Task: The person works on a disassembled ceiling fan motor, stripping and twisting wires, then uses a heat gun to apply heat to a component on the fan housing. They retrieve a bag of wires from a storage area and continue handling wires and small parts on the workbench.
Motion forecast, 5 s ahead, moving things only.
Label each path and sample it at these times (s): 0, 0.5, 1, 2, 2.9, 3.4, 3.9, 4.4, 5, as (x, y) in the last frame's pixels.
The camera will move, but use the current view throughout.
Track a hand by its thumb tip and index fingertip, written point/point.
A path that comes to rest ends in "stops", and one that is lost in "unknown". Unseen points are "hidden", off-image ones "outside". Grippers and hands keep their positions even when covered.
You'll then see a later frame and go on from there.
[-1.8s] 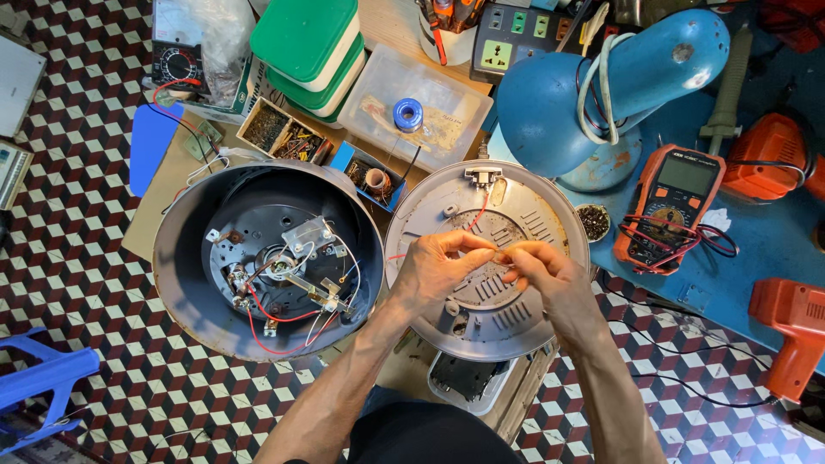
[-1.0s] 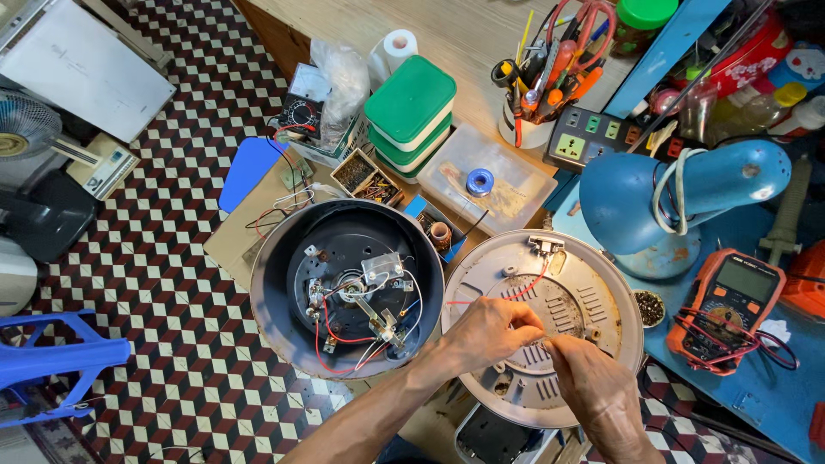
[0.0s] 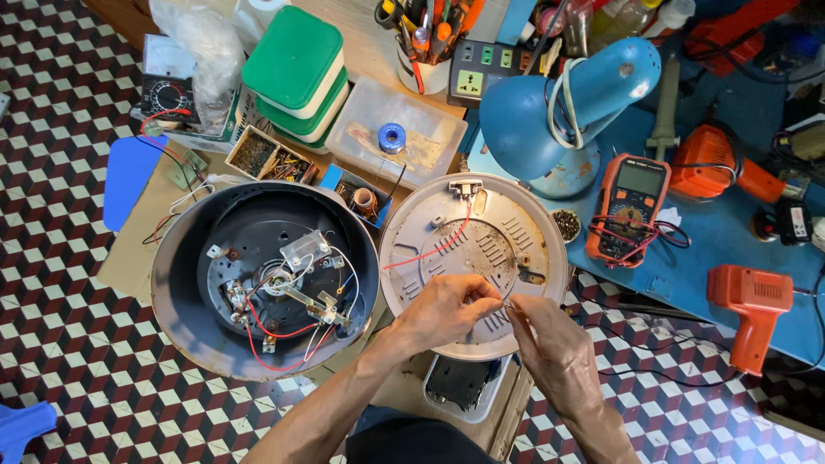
two-compartment parts box: (271, 159) (271, 159) (271, 159) (271, 159) (271, 159) (260, 162) (266, 165) (196, 118) (375, 181)
small white electrical part with wire leads: (504, 304) (455, 317) (344, 336) hidden hidden hidden hidden hidden hidden
left hand: (496, 306)/(495, 305) (448, 321)/(446, 318) (323, 361)/(324, 347) (204, 155)/(204, 152) (256, 190)/(233, 187) (262, 169)/(260, 181) (272, 172)/(260, 179) (197, 118)/(201, 145) (348, 131)/(339, 152)
right hand: (513, 318)/(519, 297) (469, 335)/(462, 316) (360, 340)/(363, 339) (373, 261)/(385, 236) (499, 417)/(507, 409) (486, 412)/(491, 402) (484, 413)/(488, 406) (470, 395)/(479, 388) (482, 418)/(483, 404)

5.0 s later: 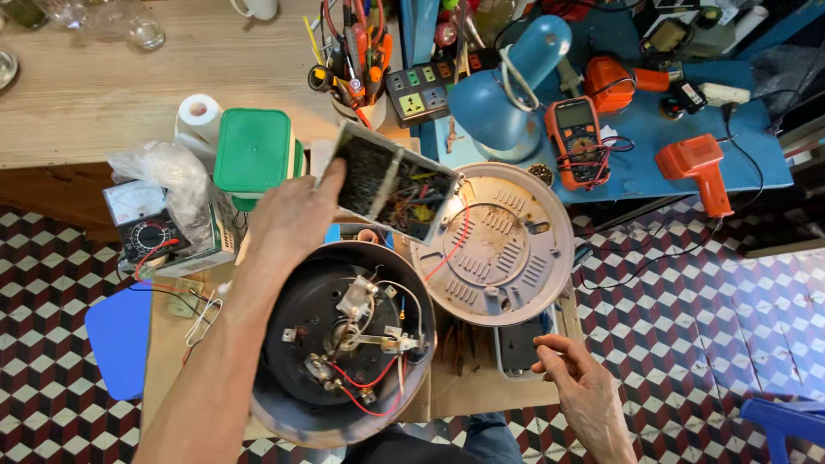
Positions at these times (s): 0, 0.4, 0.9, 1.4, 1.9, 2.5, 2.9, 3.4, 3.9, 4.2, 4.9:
two-compartment parts box: (391, 184) (524, 209) (512, 152) (497, 147) (494, 159) (497, 166) (494, 171) (489, 173) (483, 172) (483, 175) (480, 183)
left hand: (333, 170)/(325, 196) (414, 218)/(412, 254) (453, 231)/(453, 243) (472, 241)/(459, 239) (480, 249)/(460, 246) (486, 254)/(471, 252) (488, 253)/(468, 253) (487, 254)/(473, 256) (485, 254)/(476, 251) (488, 255)/(480, 251) (490, 258)/(471, 257)
right hand: (546, 348)/(539, 341) (535, 237)/(525, 229) (495, 184)/(480, 177) (529, 173)/(522, 169) (488, 198)/(480, 187) (509, 198)/(502, 194) (496, 231)/(481, 215) (519, 210)/(498, 202) (504, 234)/(498, 223) (503, 247)/(484, 235) (527, 219)/(508, 218)

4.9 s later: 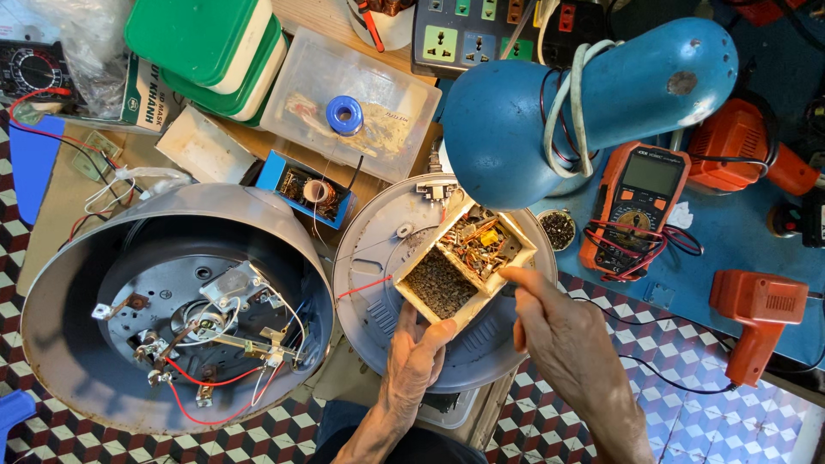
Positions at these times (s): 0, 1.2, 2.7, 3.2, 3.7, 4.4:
two-compartment parts box: (464, 264) (472, 266) (471, 264) (471, 268) (469, 278) (479, 279)
left hand: (450, 321)/(439, 288) (463, 331)/(444, 291) (456, 326)/(448, 298) (454, 327)/(450, 303) (451, 333)/(445, 304) (459, 338)/(459, 319)
right hand: (525, 293)/(506, 272) (500, 267)/(515, 266) (543, 266)/(531, 245) (499, 294)/(490, 262) (512, 271)/(506, 238) (508, 302)/(506, 258)

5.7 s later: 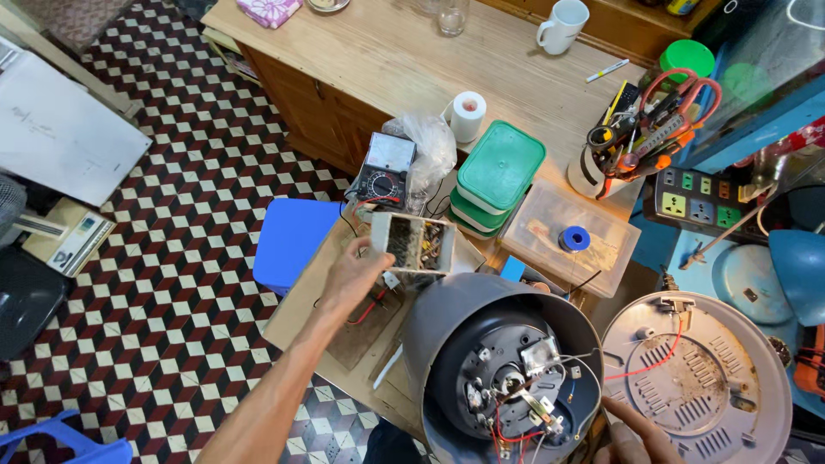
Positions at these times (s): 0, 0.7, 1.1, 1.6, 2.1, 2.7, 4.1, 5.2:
two-compartment parts box: (414, 245) (453, 260) (454, 266) (459, 281) hidden hidden hidden hidden
left hand: (388, 257)/(373, 244) (432, 256)/(425, 240) (435, 260)/(429, 239) (450, 270)/(435, 253) outside outside unknown

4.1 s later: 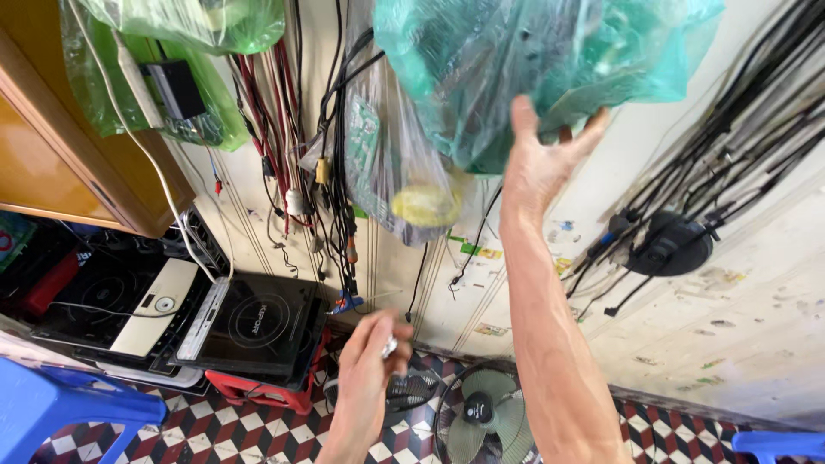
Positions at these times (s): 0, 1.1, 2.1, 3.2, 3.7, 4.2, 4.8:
small white electrical part with wire leads: (388, 347) hidden hidden (286, 69) hidden hidden hidden
large teal plastic bag: (541, 71) (557, 72) outside outside outside hidden hidden
lime green plastic bag of parts: (187, 22) (187, 22) outside outside outside hidden hidden
left hand: (380, 322)/(396, 321) (596, 199)/(603, 147) (239, 6)/(242, 19) (331, 49)/outside (352, 72)/outside (20, 369)/(73, 354) outside
right hand: (522, 103)/(607, 104) (496, 166)/(543, 139) outside (375, 20)/outside outside (18, 215)/(9, 213) outside

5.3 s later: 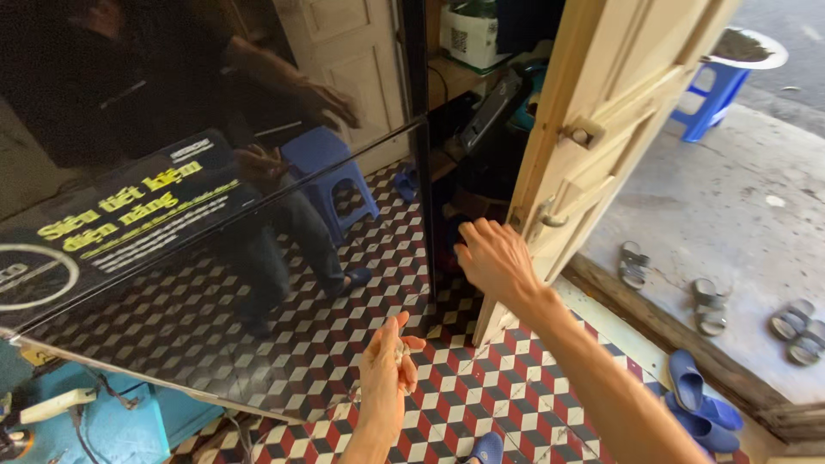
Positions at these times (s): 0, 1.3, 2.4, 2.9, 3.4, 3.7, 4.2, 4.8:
small white electrical part with wire leads: hidden hidden (449, 125) (430, 132) (413, 139) (418, 144) (416, 154) (415, 142)
cream wooden door leaf: (599, 142) (639, 185) hidden hidden hidden hidden hidden hidden
left hand: (391, 322)/(411, 321) (561, 150)/(569, 145) (460, 105)/(445, 100) unknown
right hand: (458, 245)/(466, 230) (463, 233)/(476, 232) outside outside outside outside outside outside

